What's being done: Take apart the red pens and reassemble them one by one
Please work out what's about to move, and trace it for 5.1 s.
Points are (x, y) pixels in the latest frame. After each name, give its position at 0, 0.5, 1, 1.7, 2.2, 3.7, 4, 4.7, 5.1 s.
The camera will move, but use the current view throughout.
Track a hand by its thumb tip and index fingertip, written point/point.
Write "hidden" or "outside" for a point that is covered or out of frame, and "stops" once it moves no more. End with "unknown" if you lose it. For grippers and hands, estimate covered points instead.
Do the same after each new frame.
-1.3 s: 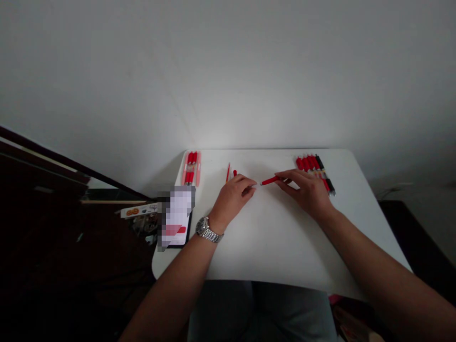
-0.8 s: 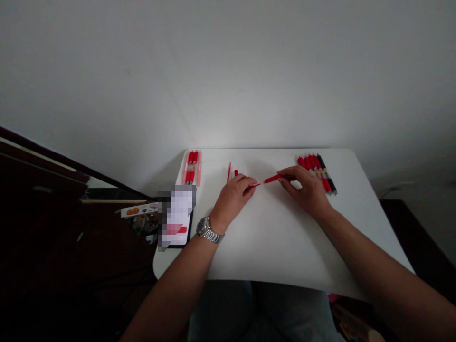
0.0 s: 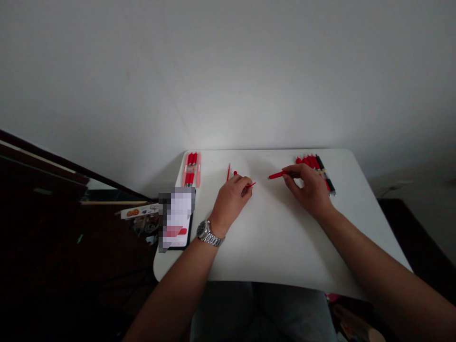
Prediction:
small white pen click piece: hidden (253, 179) (251, 182) (250, 182) hidden hidden hidden (230, 187) (230, 187)
left hand: (250, 188)/(253, 187) (247, 187)/(253, 184) (249, 187)/(248, 185) (250, 184)/(247, 184) (242, 176)/(239, 186) (221, 165)/(226, 182) (216, 168)/(223, 177) (230, 185)/(232, 192) (231, 187)/(232, 192)
right hand: (284, 176)/(283, 173) (284, 177)/(282, 174) (279, 183)/(277, 181) (270, 188)/(270, 185) (270, 190)/(270, 187) (276, 196)/(283, 206) (275, 197)/(282, 207) (276, 197)/(281, 205) (277, 180)/(280, 181)

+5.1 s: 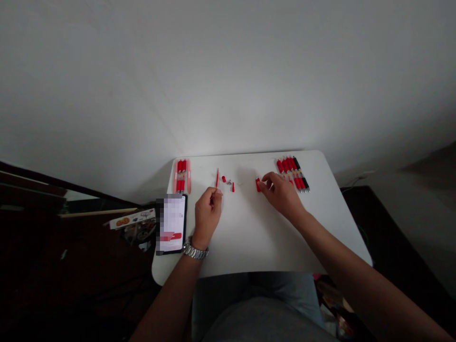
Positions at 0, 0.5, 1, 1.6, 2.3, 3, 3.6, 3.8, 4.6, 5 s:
clear upper pen barrel with red clip: (258, 183) (256, 185) (258, 195) (263, 198) (262, 197) (255, 190) (254, 191) (254, 193) (254, 193) (261, 186)
small white pen click piece: (219, 193) (218, 193) (229, 194) (242, 183) (242, 186) (237, 186) (237, 188) (238, 191) (241, 192) hidden
left hand: (220, 193)/(221, 198) (219, 193)/(221, 197) (232, 196)/(232, 192) (243, 186)/(241, 182) (242, 186)/(243, 185) (234, 191)/(235, 188) (234, 192)/(234, 189) (236, 192)/(236, 190) (238, 195)/(240, 192) (232, 191)/(234, 189)
right hand: (260, 184)/(263, 184) (258, 187)/(263, 189) (262, 198)/(265, 198) (266, 202)/(269, 201) (266, 201)/(268, 201) (258, 193)/(261, 191) (258, 194)/(261, 192) (257, 195)/(260, 193) (257, 195)/(255, 193) (262, 191)/(262, 188)

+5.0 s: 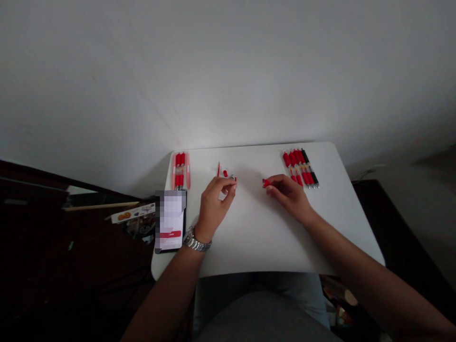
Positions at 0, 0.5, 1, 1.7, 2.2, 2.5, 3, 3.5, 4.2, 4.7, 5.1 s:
clear upper pen barrel with red clip: (266, 181) (269, 177) (268, 177) (266, 180) (262, 185) (263, 185) (267, 180) (266, 179) (263, 183) (259, 188) (259, 188)
red pen push button: hidden (236, 184) (239, 184) (238, 182) (238, 188) (258, 206) (286, 259) (267, 200) (242, 180) (243, 186) (247, 185)
left hand: (235, 187)/(237, 185) (237, 190)/(237, 182) (239, 192)/(241, 190) (234, 186)/(236, 181) (232, 185)/(234, 183) (245, 196)/(246, 192) (285, 257)/(284, 253) (260, 203)/(268, 199) (238, 184)/(237, 180) (244, 189)/(241, 185) (244, 189)/(244, 185)

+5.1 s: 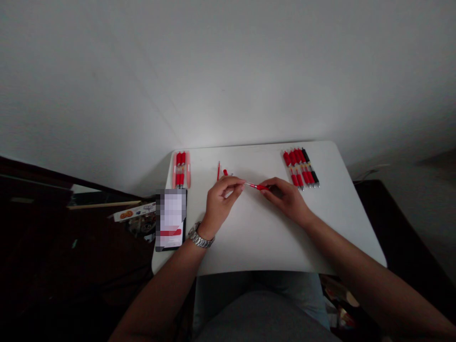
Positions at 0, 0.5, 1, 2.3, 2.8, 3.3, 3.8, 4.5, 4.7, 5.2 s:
clear upper pen barrel with red clip: (259, 187) (273, 178) (273, 177) (271, 178) (269, 180) (264, 186) (261, 188) stops
red ink refill: (218, 171) (218, 171) (218, 171) (216, 171) (218, 166) (227, 169) (224, 177) (237, 183) (241, 184) (244, 184)
left hand: (244, 188)/(244, 183) (231, 180)/(233, 179) (220, 176)/(220, 172) (215, 182)/(214, 185) (225, 180)/(224, 182) (233, 181)/(228, 173) (234, 181)/(232, 178) (246, 189)/(246, 185) (244, 188)/(245, 180) (240, 185)/(241, 181)
right hand: (262, 192)/(261, 188) (271, 185)/(274, 182) (271, 186)/(274, 182) (271, 186)/(273, 183) (269, 188)/(271, 185) (265, 192)/(266, 188) (265, 194)/(265, 190) stops

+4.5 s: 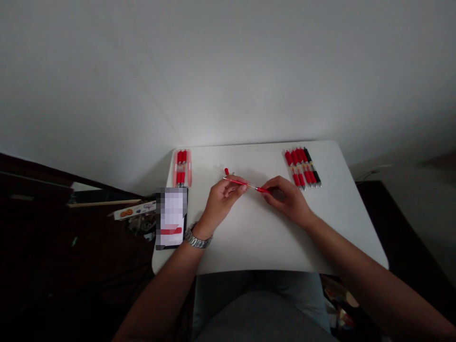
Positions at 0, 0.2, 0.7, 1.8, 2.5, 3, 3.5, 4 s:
red rubber pen grip: (227, 171) (227, 171) (227, 171) (227, 171) (227, 171) (228, 173) (227, 185) (227, 189)
left hand: (247, 188)/(247, 184) (245, 186)/(245, 179) (241, 184)/(242, 180) (226, 175)/(228, 175) (222, 180)/(223, 172) (223, 178)/(225, 175) (220, 179)/(221, 176) (222, 179)/(223, 171)

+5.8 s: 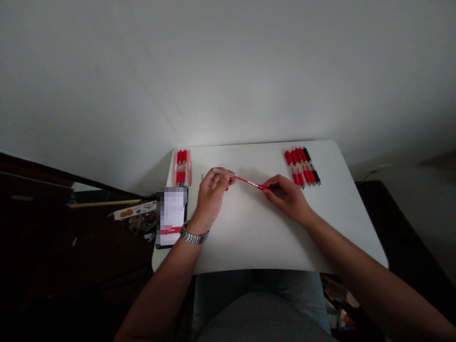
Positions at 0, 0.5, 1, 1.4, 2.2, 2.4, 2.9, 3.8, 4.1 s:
clear lower pen barrel: (224, 174) (236, 179) stops
left hand: (229, 176)/(228, 175) (240, 185)/(239, 181) (241, 186)/(241, 180) (244, 186)/(245, 182) (242, 186)/(242, 180) (241, 186)/(242, 180) (242, 186)/(243, 180) stops

